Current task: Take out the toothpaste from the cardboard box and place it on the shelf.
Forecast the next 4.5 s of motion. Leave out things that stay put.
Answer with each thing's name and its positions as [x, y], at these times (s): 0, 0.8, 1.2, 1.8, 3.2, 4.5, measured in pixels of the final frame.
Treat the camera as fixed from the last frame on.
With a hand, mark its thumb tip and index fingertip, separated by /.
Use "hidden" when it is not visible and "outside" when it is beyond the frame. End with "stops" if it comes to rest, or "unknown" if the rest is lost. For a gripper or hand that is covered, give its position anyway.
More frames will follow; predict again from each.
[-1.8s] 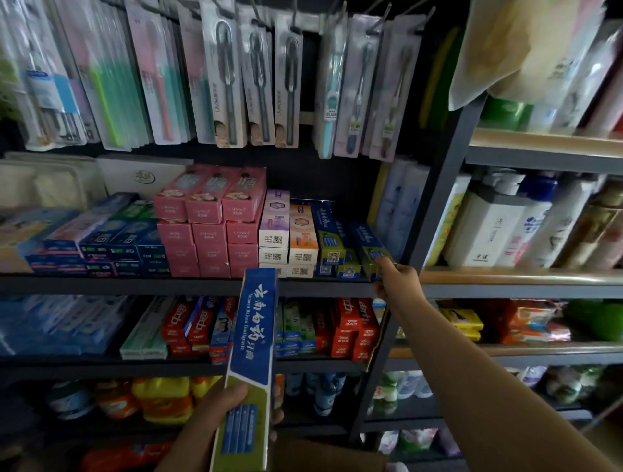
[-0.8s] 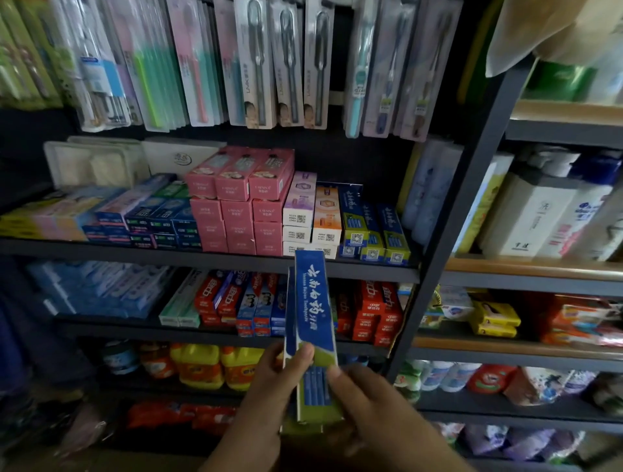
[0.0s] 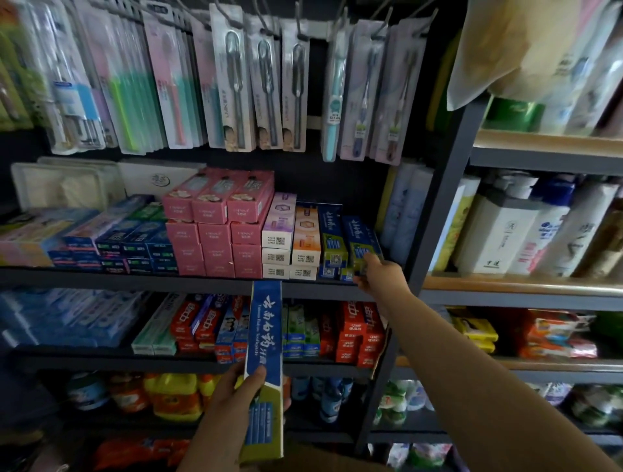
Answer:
blue and green Yunnan Baiyao toothpaste box: [264, 370] [276, 351] [350, 303] [379, 244] [374, 247] hidden
left hand: [268, 366]/[270, 361] [274, 345]/[278, 339] [341, 310]/[332, 303] [284, 355]/[283, 343] [255, 390]/[264, 389] outside
right hand: [364, 254]/[359, 263] [320, 318]/[326, 318] [348, 353]/[340, 351] [389, 250]/[382, 267] [376, 269]/[399, 256] outside

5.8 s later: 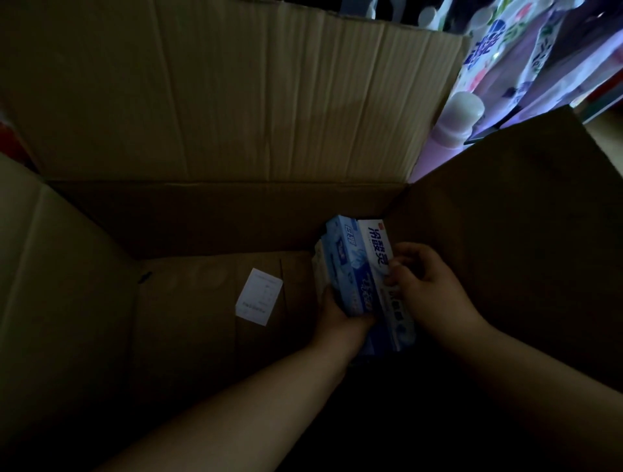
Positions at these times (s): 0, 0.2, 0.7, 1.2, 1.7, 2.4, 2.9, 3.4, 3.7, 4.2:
blue Crest toothpaste box: [360, 282] [362, 285] [332, 280] [342, 296] [384, 284] [387, 276] hidden hidden hidden hidden
blue Crest toothpaste box: hidden hidden [357, 295] [354, 289] [351, 284] [352, 291] [312, 146] hidden hidden hidden
left hand: [382, 312]/[347, 282] [375, 303]/[352, 296] [357, 287]/[345, 278] [346, 281]/[341, 278] [356, 319]/[343, 278] [358, 309]/[352, 294] [379, 212]/[300, 81] unknown
right hand: [391, 259]/[392, 244] [389, 262]/[387, 249] [372, 298]/[371, 279] [347, 303]/[343, 292] [386, 298]/[388, 281] [391, 291]/[384, 280] [534, 213]/[434, 181] unknown

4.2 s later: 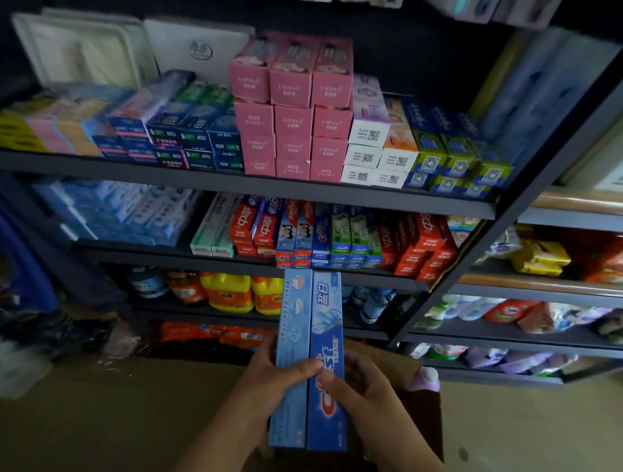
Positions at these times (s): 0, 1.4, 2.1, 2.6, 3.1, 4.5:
blue Crest toothpaste box: [327, 358] [297, 312] [317, 229] [311, 224] stops
blue Crest toothpaste box: [292, 357] [234, 349] [184, 357] [232, 326] [278, 310] [322, 227]
left hand: [328, 371]/[303, 338] [257, 348]/[245, 334] [217, 341]/[207, 344] [232, 313]/[230, 300] [273, 315]/[270, 301] [231, 356]/[228, 345]
right hand: [316, 382]/[323, 359] [304, 366]/[302, 356] [318, 248]/[317, 252] [261, 316]/[264, 298] [268, 357]/[274, 346] [342, 237]/[344, 242]

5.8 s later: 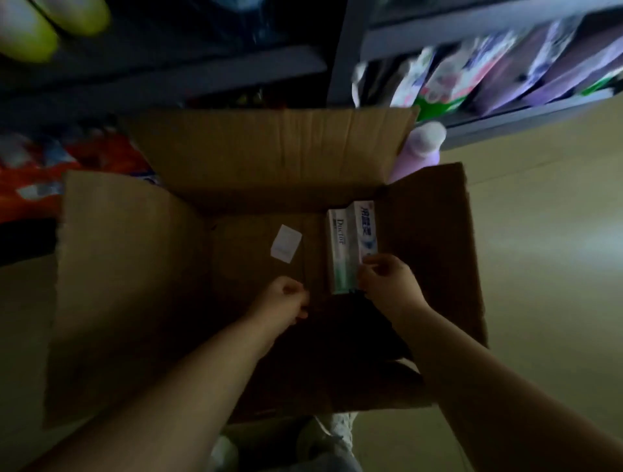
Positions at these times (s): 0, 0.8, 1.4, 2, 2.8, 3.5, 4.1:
white and green Doctor toothpaste box: [340, 250] [340, 250] [351, 261] [361, 264] hidden hidden hidden
white and green Doctor toothpaste box: hidden hidden [337, 267] [280, 282] hidden hidden hidden
left hand: [303, 290]/[307, 285] [351, 277]/[346, 272] [356, 284]/[352, 284] [297, 301]/[281, 298] unknown
right hand: [360, 264]/[363, 253] [364, 268]/[360, 261] [374, 272]/[373, 270] [339, 275]/[338, 281] unknown

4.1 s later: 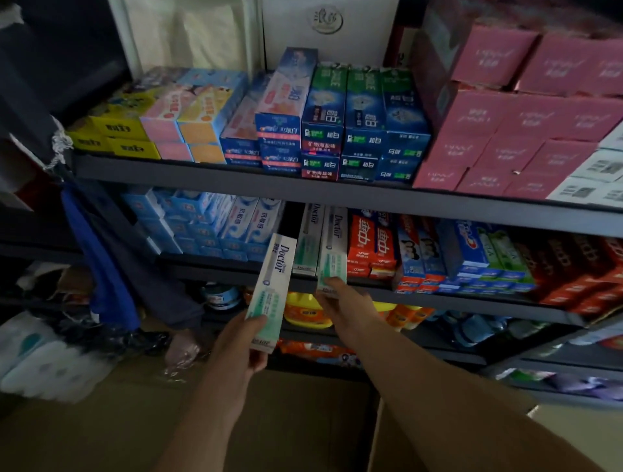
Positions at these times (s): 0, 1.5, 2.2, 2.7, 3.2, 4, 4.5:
white and green Doctor toothpaste box: [334, 248] [334, 242] [340, 234] hidden hidden hidden hidden
white and green Doctor toothpaste box: [272, 292] [309, 238] [322, 231] hidden hidden hidden hidden
white Lengsuanling toothpaste box: [511, 454] [511, 454] [511, 454] [511, 454] [511, 454] [513, 468] outside
left hand: [266, 321]/[270, 323] [314, 248]/[303, 240] [393, 412]/[396, 406] outside outside outside outside
right hand: [322, 281]/[325, 286] [341, 258]/[339, 266] [511, 454]/[511, 449] outside outside outside outside

